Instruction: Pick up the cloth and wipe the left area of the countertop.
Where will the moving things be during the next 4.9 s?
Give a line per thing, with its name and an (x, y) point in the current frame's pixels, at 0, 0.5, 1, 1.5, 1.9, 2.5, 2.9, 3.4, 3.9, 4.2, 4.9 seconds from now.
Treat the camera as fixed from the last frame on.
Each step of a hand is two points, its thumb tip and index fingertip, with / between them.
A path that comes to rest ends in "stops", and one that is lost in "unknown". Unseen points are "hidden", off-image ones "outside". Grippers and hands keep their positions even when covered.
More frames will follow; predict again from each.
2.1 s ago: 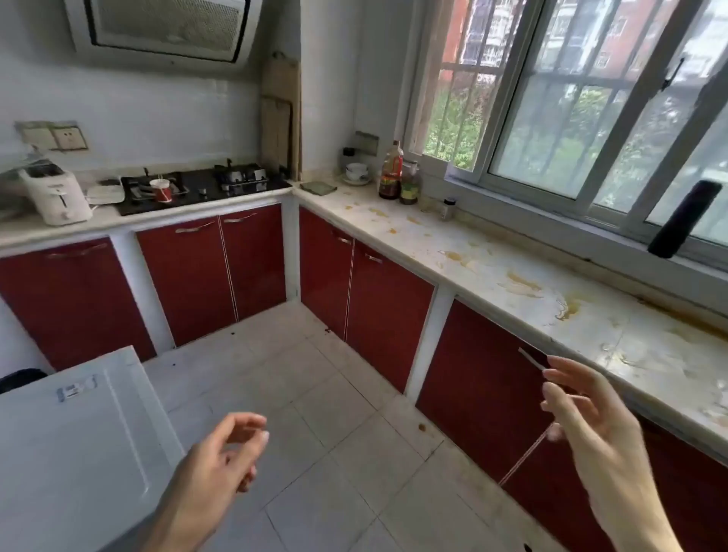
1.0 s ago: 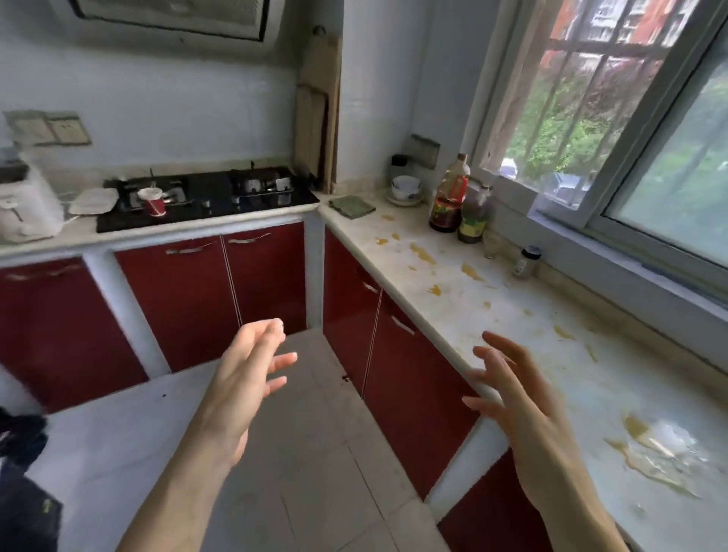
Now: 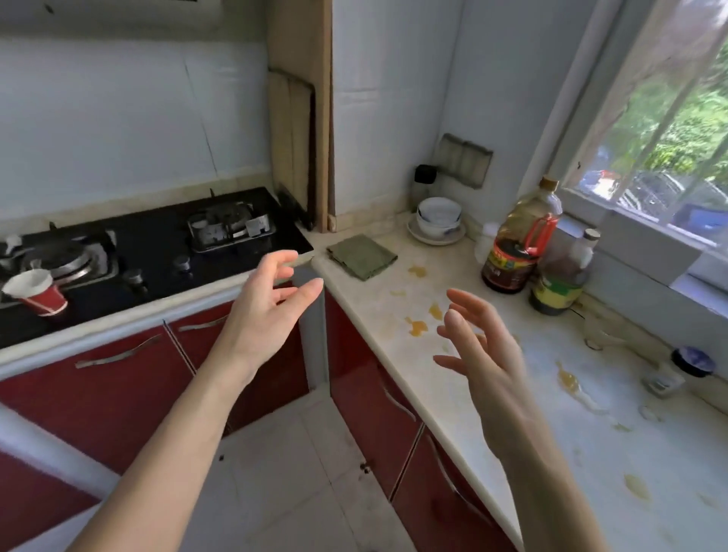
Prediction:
green ribbed cloth: (362, 256) (362, 256) (362, 256) (365, 255) (360, 258) (340, 245) (359, 245) (418, 274) (430, 271) (453, 274) (455, 264)
left hand: (315, 278)/(299, 250) (352, 230)/(344, 211) (349, 233)/(351, 214) (349, 251)/(356, 246) (345, 246)/(353, 244) (339, 231)/(345, 222) (350, 231)/(358, 222) (380, 269)/(381, 240) (380, 269)/(386, 238) (392, 274)/(398, 241) (388, 275)/(398, 241)
right hand: (457, 316)/(448, 289) (420, 221)/(422, 210) (373, 226)/(379, 216) (370, 249)/(371, 243) (358, 253)/(354, 249) (316, 256)/(328, 243) (340, 242)/(350, 229) (406, 261)/(418, 262) (414, 258)/(423, 252) (448, 262)/(451, 258) (446, 249)/(459, 242)

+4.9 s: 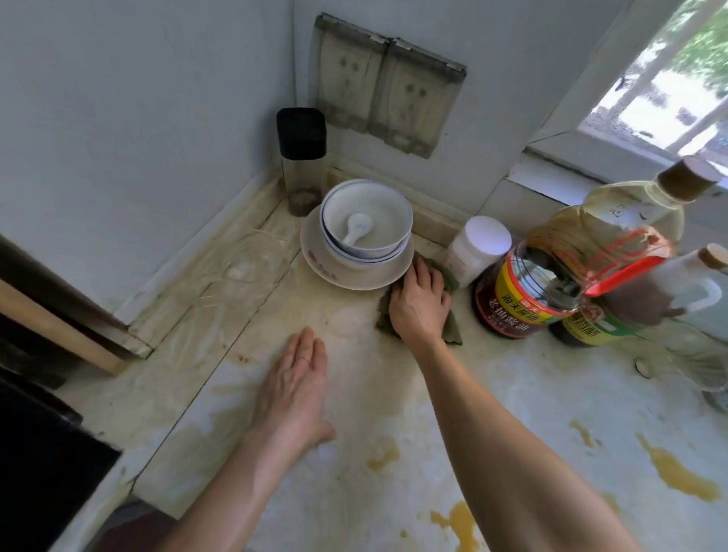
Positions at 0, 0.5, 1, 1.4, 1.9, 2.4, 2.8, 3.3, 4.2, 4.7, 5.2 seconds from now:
green ribbed cloth: (420, 302) (446, 345) (485, 391) (411, 413) (481, 443) (374, 502) (468, 501) (358, 494) outside outside outside
left hand: (341, 416)/(319, 322) (345, 422)/(323, 326) (342, 425)/(322, 328) (338, 425)/(318, 329) (329, 425)/(316, 332) (296, 379)/(320, 329) (294, 406)/(333, 352) (324, 431)/(340, 386) outside/(453, 470) outside/(454, 471) outside/(459, 469)
right hand: (400, 284)/(412, 258) (420, 335)/(441, 307) (502, 391)/(501, 358) (387, 408)/(397, 367) (499, 442)/(491, 412) (348, 512)/(347, 458) (470, 501)/(454, 464) (323, 508)/(321, 454) outside/(478, 525) outside outside

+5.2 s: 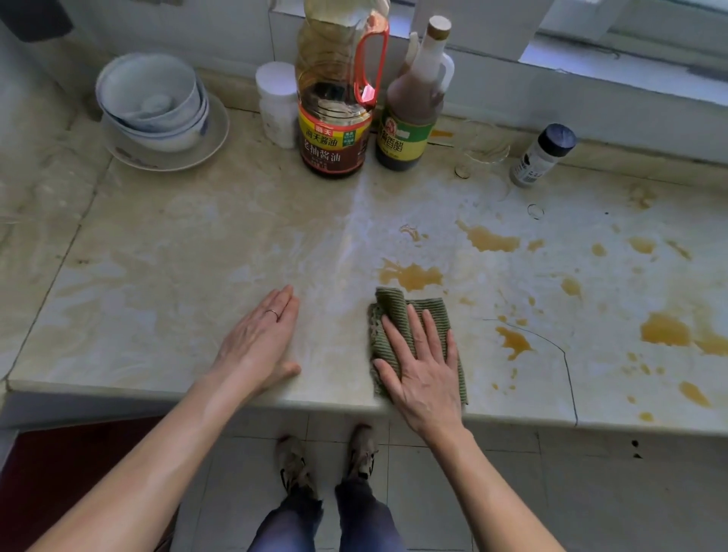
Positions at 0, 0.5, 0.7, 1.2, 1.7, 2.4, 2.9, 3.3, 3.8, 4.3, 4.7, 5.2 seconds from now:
green ribbed cloth: (415, 345) (424, 338) (417, 339) (418, 327) (354, 326) (370, 312) (458, 308) (422, 340) (500, 361) (421, 326) (475, 308) (394, 248)
left hand: (308, 355)/(297, 281) (348, 353)/(350, 291) (346, 351)/(350, 291) (347, 351)/(347, 291) (277, 323)/(290, 282) (303, 310)/(315, 272) (345, 330)/(347, 275) (347, 331)/(348, 274) (349, 332)/(349, 274) (346, 333)/(349, 274) (349, 328)/(349, 271) (348, 368)/(337, 298)
right hand: (380, 357)/(390, 316) (407, 342)/(412, 338) (412, 334)/(409, 332) (446, 292)/(437, 288) (395, 336)/(392, 332) (316, 332)/(324, 291) (422, 304)/(432, 276) (396, 354)/(397, 304) (464, 368)/(470, 330) (395, 346)/(388, 310) (457, 310)/(448, 285) (361, 251)/(366, 219)

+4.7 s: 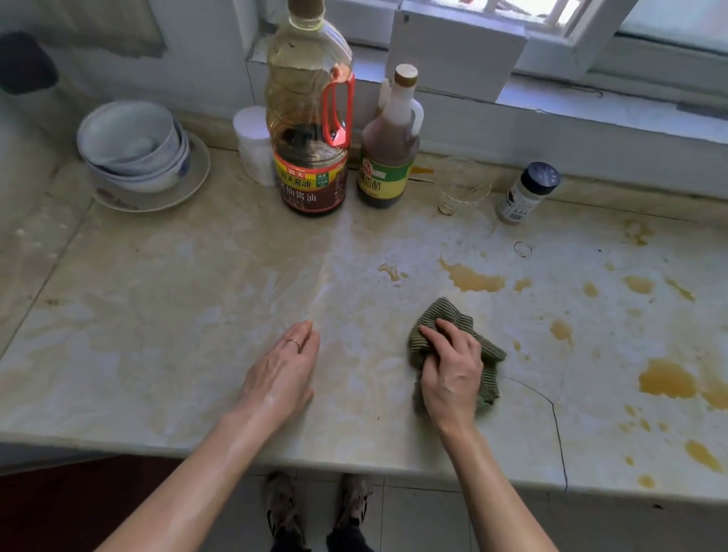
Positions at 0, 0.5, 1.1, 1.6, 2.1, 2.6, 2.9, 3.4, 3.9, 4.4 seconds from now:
green ribbed cloth: (454, 353) (370, 287) (498, 307) (414, 300) (411, 283) (446, 246) (466, 254) (455, 247) (450, 234) (481, 249)
left hand: (317, 374)/(319, 313) (315, 417)/(308, 341) (314, 437)/(313, 358) (368, 338)/(361, 278) (390, 333)/(379, 274) (388, 379)/(374, 320) (388, 380)/(372, 320) (384, 376)/(373, 319) (383, 374)/(372, 318) (384, 371)/(371, 314)
right hand: (435, 355)/(426, 327) (335, 291)/(342, 258) (476, 297)/(484, 273) (395, 303)/(384, 283) (390, 289)/(385, 266) (424, 245)/(427, 218) (446, 251)/(449, 229) (436, 236)/(445, 209) (430, 226)/(436, 200) (464, 240)/(470, 216)

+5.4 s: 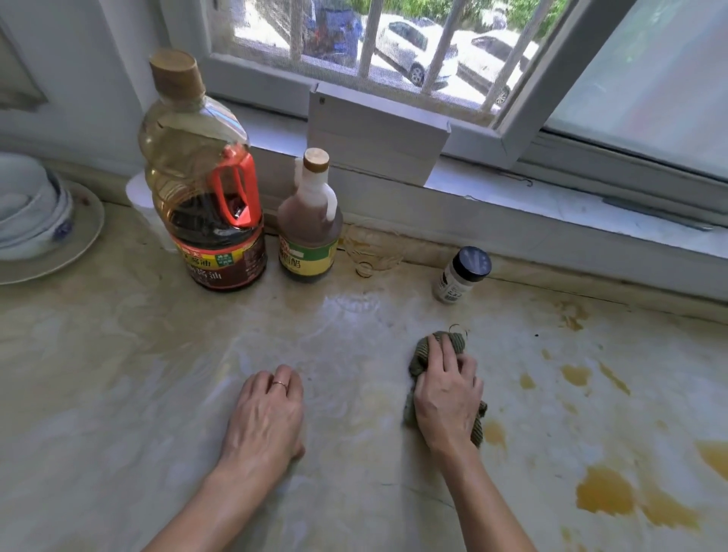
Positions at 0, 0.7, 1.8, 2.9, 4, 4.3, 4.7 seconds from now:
green ribbed cloth: (444, 385) (425, 364) (413, 422) (352, 410) (307, 360) (295, 337) (288, 326)
left hand: (283, 503)/(279, 413) (286, 522)/(278, 423) (307, 439)/(297, 368) (282, 505)/(274, 426) (270, 399)/(254, 342) (250, 322)/(227, 285) (253, 316)/(243, 276)
right hand: (425, 377)/(432, 347) (405, 358)/(395, 330) (381, 416)/(383, 375) (324, 419)/(319, 383) (273, 359)/(274, 316) (267, 335)/(263, 296) (263, 318)/(263, 282)

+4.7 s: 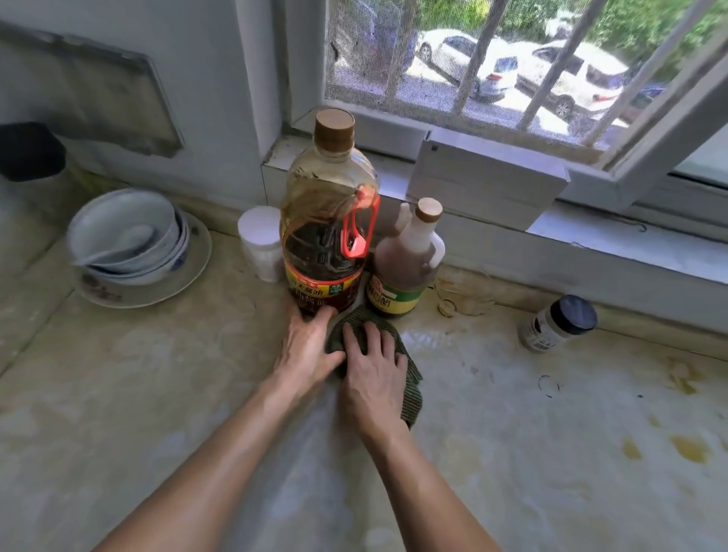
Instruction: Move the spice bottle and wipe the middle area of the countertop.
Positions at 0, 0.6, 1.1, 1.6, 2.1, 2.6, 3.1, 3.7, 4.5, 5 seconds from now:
green ribbed cloth: (374, 364) (351, 382) (267, 326) (437, 380) (421, 522) outside outside outside (542, 533) (523, 522)
left hand: (343, 353)/(333, 310) (308, 371)/(304, 328) (235, 393)/(222, 341) (312, 423)/(310, 370) (307, 444)/(325, 408) (264, 472)/(293, 424) outside/(396, 534) outside/(413, 536) (483, 526)/(472, 481) (456, 548)/(449, 482)
right hand: (350, 354)/(351, 318) (310, 390)/(312, 359) (228, 334)/(225, 296) (417, 381)/(417, 341) outside/(372, 486) outside/(259, 531) outside outside (505, 542)/(506, 478) (498, 547)/(477, 484)

